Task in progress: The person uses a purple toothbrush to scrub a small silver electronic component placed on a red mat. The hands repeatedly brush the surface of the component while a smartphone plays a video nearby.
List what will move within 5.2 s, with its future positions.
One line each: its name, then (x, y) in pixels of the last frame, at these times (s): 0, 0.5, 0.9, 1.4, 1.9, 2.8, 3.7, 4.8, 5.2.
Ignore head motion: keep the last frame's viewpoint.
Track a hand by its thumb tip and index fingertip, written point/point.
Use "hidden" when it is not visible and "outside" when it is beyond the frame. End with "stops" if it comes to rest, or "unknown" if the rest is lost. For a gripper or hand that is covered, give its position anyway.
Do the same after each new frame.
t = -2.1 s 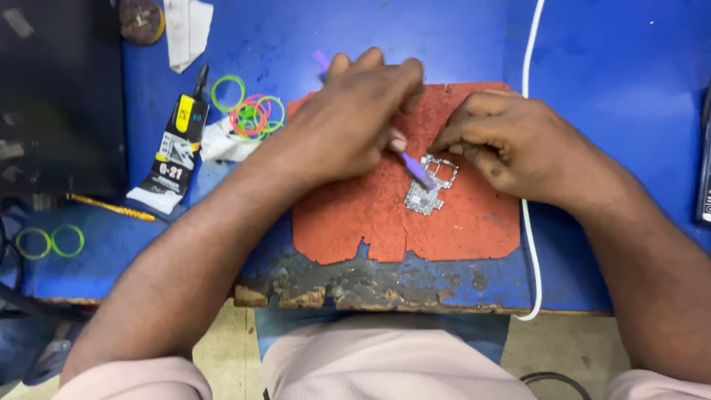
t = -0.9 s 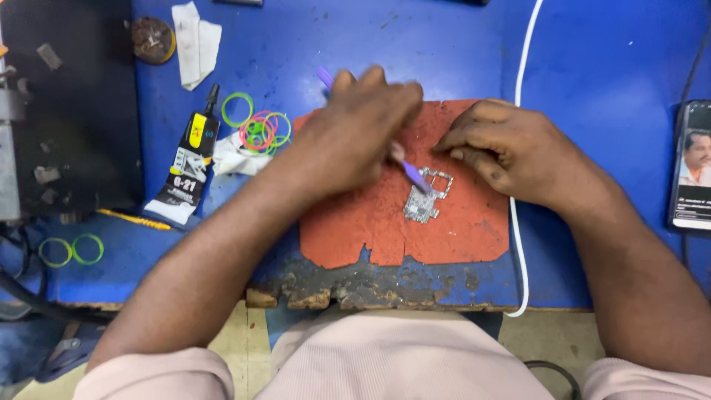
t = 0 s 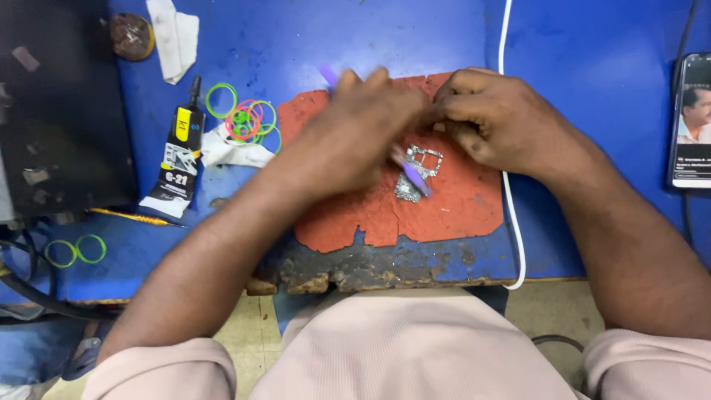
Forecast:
purple toothbrush: (409, 170) (400, 178) (409, 195) (403, 202) (406, 194) (399, 155) (408, 174) (414, 186) (441, 211)
left hand: (389, 149)/(413, 121) (383, 153)/(397, 134) (398, 173)/(413, 145) (390, 175)/(414, 152) (390, 168)/(414, 149) (385, 131)/(390, 108) (384, 154)/(406, 131) (393, 158)/(416, 130) (423, 193)/(441, 172)
right hand: (454, 128)/(432, 120) (454, 128)/(422, 126) (454, 125)/(430, 114) (452, 135)/(430, 124) (456, 128)/(434, 120) (457, 123)/(434, 124) (455, 127)/(433, 122) (458, 128)/(437, 119) (494, 173)/(474, 160)

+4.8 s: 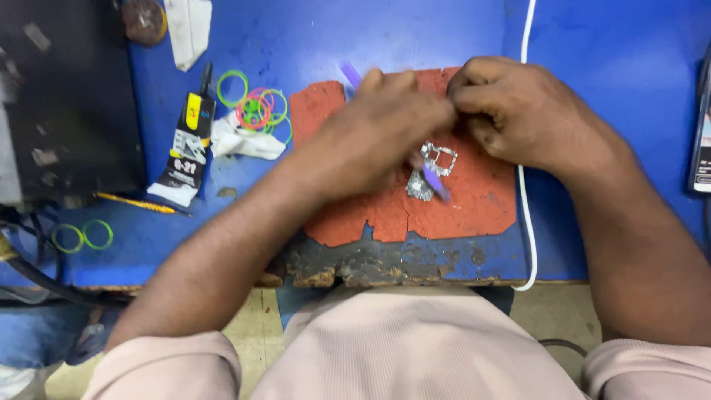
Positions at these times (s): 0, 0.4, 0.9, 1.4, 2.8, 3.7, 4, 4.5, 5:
purple toothbrush: (429, 176) (454, 203) (483, 216) (438, 181) (441, 149) (433, 123) (416, 133) (420, 139) (429, 150)
small silver circuit board: (429, 172) (429, 172) (429, 172) (429, 172) (429, 172) (435, 158) stops
left hand: (407, 147)/(433, 116) (436, 184)/(456, 163) (473, 197)/(523, 165) (419, 160)/(450, 134) (414, 130)/(434, 116) (411, 105)/(421, 93) (399, 129)/(386, 112) (402, 122)/(402, 113) (405, 128)/(426, 119)
right hand: (475, 117)/(455, 107) (510, 166)/(490, 152) (541, 188)/(522, 170) (484, 122)/(465, 110) (485, 108)/(460, 99) (482, 108)/(454, 101) stops

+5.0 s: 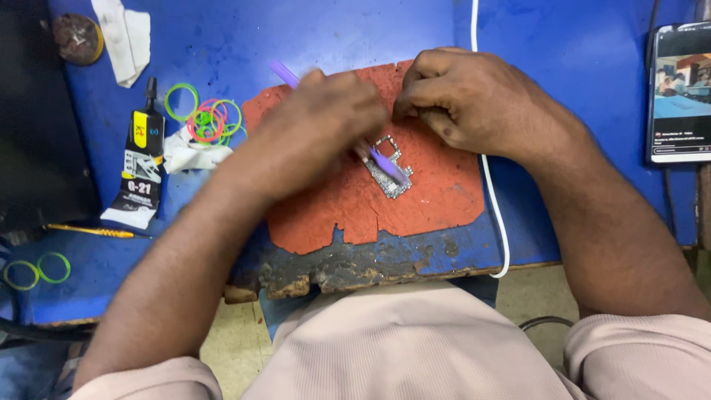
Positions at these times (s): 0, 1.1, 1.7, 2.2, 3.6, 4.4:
purple toothbrush: (381, 161) (386, 167) (381, 162) (388, 178) (387, 185) (374, 159)
left hand: (356, 141)/(375, 132) (374, 143)/(383, 133) (366, 137)/(379, 129) (375, 155)/(371, 155) (366, 167)/(371, 159) (352, 145)/(359, 133)

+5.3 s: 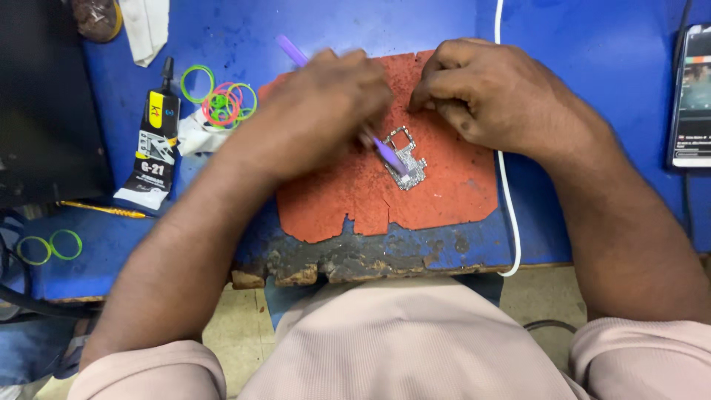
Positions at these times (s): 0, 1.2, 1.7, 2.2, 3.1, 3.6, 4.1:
purple toothbrush: (384, 151) (398, 149) (390, 138) (411, 166) (400, 150) (400, 155) (408, 157)
left hand: (364, 133)/(372, 120) (385, 122)/(391, 119) (366, 116)/(366, 110) (401, 145)/(394, 143) (380, 130)/(393, 120) (381, 134)/(391, 127) (397, 131)/(405, 124)

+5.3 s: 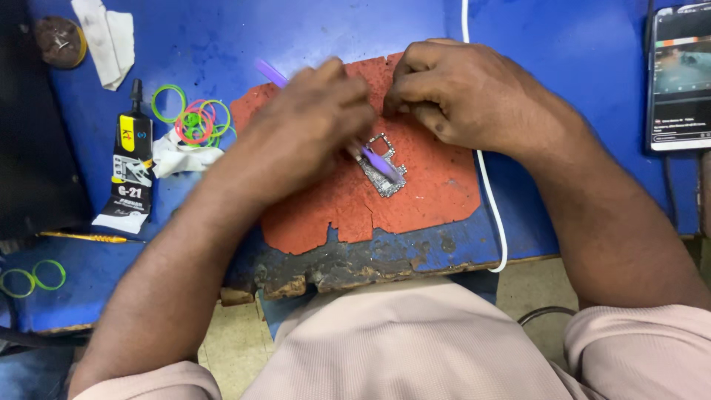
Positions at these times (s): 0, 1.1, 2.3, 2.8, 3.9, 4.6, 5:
purple toothbrush: (375, 161) (371, 151) (369, 152) (391, 178) (373, 152) (380, 163) (390, 179)
left hand: (352, 142)/(365, 132) (342, 130)/(346, 124) (343, 135)/(343, 128) (372, 155)/(368, 155) (346, 134)/(352, 122) (357, 142)/(368, 131) (368, 157)/(366, 155)

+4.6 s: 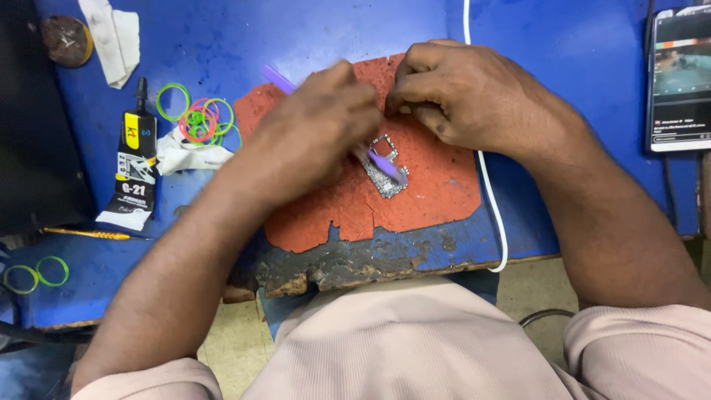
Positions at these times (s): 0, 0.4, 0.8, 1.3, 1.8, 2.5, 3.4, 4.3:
purple toothbrush: (381, 163) (391, 179) (386, 173) (375, 152) (386, 169) (373, 156) (386, 177) (380, 175)
left hand: (358, 142)/(369, 131) (369, 157)/(367, 155) (366, 152)/(370, 143) (348, 132)/(354, 123) (362, 146)/(377, 133) (346, 141)/(350, 134) (362, 157)/(367, 153) (353, 151)/(365, 145)

